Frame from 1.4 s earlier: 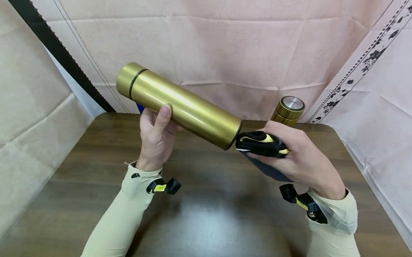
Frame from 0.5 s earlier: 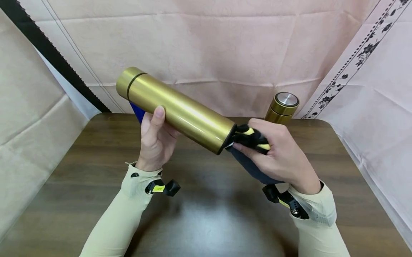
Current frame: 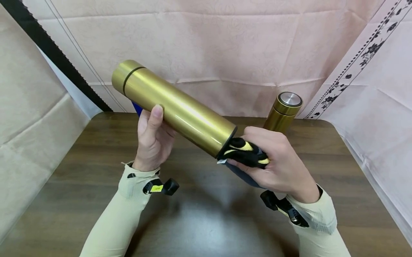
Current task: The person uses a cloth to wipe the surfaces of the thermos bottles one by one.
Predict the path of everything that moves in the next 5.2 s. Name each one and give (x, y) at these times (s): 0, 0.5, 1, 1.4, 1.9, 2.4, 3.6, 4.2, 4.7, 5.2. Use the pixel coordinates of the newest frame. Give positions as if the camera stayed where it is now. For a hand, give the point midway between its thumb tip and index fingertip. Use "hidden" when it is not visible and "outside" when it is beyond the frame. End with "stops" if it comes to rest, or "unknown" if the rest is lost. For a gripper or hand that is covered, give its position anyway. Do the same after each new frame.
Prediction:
gold thermos bottle: (176, 109) (167, 110) (164, 108) (170, 110) (165, 107) (169, 108) (171, 110) (170, 109) (157, 103) (164, 103)
gray and yellow cloth: (244, 157) (249, 152) (235, 161) (241, 164) (248, 152) (232, 160) (235, 161) (236, 161) (233, 156) (232, 161)
left hand: (161, 102) (154, 103) (149, 100) (155, 102) (155, 101) (158, 101) (160, 102) (161, 103) (153, 101) (163, 100)
right hand: (234, 158) (236, 146) (227, 164) (230, 162) (235, 143) (219, 162) (224, 161) (225, 162) (224, 157) (219, 153)

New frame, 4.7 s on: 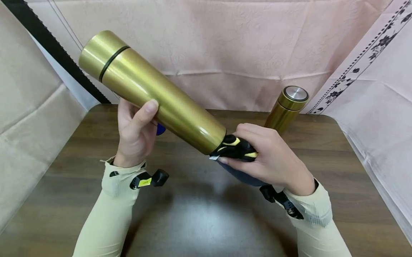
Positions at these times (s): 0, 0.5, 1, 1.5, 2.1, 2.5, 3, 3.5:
gold thermos bottle: (157, 96) (164, 96) (177, 101) (196, 116) (229, 130) (258, 132) (270, 130) (271, 132)
gray and yellow cloth: (236, 153) (235, 159) (242, 146) (241, 147) (275, 134) (294, 130) (307, 131) hidden
left hand: (152, 94) (163, 93) (178, 97) (198, 109) (230, 125) (260, 131) (272, 130) (269, 129)
right hand: (227, 154) (221, 150) (231, 129) (235, 124) (281, 100) (312, 95) (330, 93) unknown

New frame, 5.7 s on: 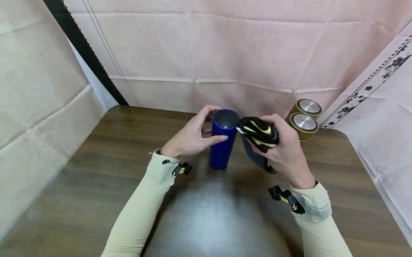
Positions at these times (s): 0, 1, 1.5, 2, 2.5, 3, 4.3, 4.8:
gray and yellow cloth: (257, 139) (233, 154) (221, 172) (227, 161) (231, 149) (220, 171) (230, 153) (225, 159)
right hand: (253, 132) (227, 148) (221, 169) (227, 156) (218, 148) (218, 167) (216, 150) (213, 157)

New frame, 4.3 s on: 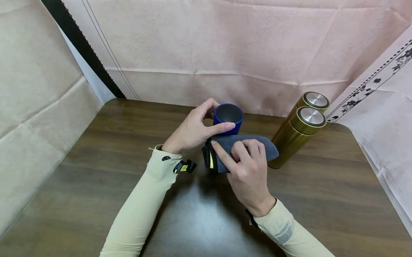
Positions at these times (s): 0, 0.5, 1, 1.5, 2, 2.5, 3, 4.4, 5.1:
gray and yellow cloth: (234, 149) (227, 155) (217, 167) (215, 172) (215, 168) (214, 166) (212, 169) stops
right hand: (219, 146) (215, 153) (213, 164) (215, 169) (215, 166) (215, 163) (211, 166) stops

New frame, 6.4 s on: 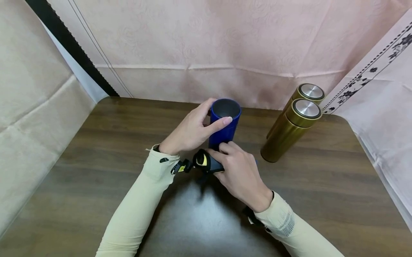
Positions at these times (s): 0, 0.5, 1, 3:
gray and yellow cloth: (212, 163) (235, 151) (278, 138) (272, 143)
blue thermos bottle: (223, 130) (223, 130) (231, 134) hidden
left hand: (227, 112) (225, 119) (234, 122) (232, 89)
right hand: (210, 161) (230, 148) (269, 128) (283, 109)

